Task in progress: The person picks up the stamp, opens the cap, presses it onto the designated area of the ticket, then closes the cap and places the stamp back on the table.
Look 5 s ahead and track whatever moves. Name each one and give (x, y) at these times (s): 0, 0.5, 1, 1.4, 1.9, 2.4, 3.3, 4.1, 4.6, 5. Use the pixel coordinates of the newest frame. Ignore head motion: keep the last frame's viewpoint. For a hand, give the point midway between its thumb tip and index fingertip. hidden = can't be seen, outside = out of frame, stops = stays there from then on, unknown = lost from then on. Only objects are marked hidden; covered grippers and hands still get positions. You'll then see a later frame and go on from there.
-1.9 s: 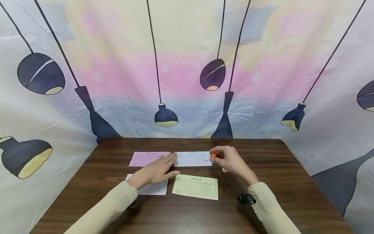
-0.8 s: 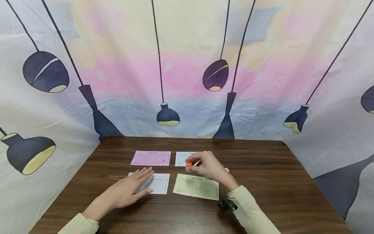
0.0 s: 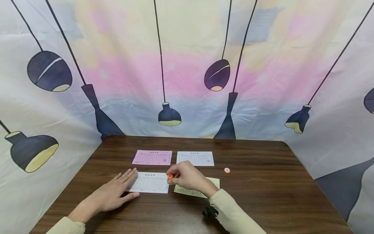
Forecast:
orange stamp: (170, 177) (164, 180) (163, 180) (161, 182) stops
right hand: (162, 181) (156, 183) (154, 183) (153, 184) (154, 185) (154, 187) (157, 188) stops

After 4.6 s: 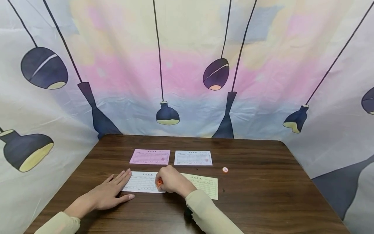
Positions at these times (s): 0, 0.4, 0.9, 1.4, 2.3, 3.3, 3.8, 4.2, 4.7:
orange stamp: (159, 183) (159, 184) (159, 183) (162, 180) (185, 183) (210, 185) (214, 192) (213, 191) (212, 186)
right hand: (155, 189) (155, 188) (153, 187) (154, 184) (175, 185) (204, 188) (209, 195) (209, 194) (207, 187)

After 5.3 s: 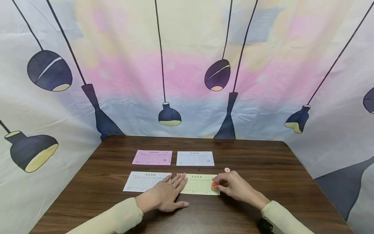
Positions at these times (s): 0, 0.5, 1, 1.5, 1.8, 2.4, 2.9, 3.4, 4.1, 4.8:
orange stamp: (214, 186) (214, 187) (214, 187) (214, 187) (214, 187) (214, 186) (214, 186) (214, 186) (214, 185) (222, 174)
right hand: (210, 187) (209, 190) (209, 192) (211, 190) (211, 190) (211, 189) (212, 188) (211, 189) (210, 189) (218, 175)

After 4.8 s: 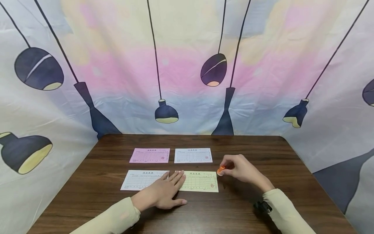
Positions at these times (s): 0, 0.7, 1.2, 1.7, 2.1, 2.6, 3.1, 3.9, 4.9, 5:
orange stamp: (220, 171) (242, 155) (254, 150) (263, 146) (263, 146) (264, 146) (264, 146) (253, 151) (235, 161) (233, 162)
round orange stamp cap: (225, 167) (225, 167) (225, 167) (225, 167) (225, 167) (225, 166) (226, 168) (228, 168) (218, 167) (216, 168)
left hand: (182, 189) (186, 180) (193, 171) (205, 169) (215, 168) (221, 168) (222, 173) (226, 170) (216, 170) (214, 170)
right hand: (216, 173) (238, 156) (251, 150) (261, 146) (261, 147) (262, 146) (261, 146) (250, 150) (230, 161) (228, 162)

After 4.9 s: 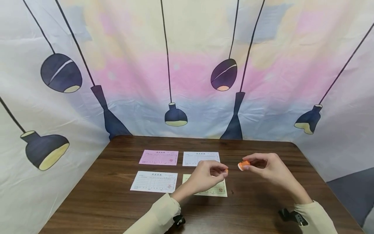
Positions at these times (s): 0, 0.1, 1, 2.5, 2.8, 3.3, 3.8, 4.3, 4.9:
orange stamp: (244, 165) (242, 166) (224, 170) (222, 171) (223, 172) (223, 172) (221, 172) (222, 169) (226, 166)
round orange stamp cap: (226, 171) (225, 171) (213, 170) (216, 171) (216, 171) (217, 172) (215, 172) (216, 169) (220, 168)
left hand: (224, 174) (222, 173) (211, 170) (213, 171) (214, 172) (214, 174) (212, 173) (212, 169) (208, 170)
right hand: (239, 165) (237, 166) (222, 172) (218, 174) (218, 175) (218, 175) (216, 175) (218, 170) (221, 167)

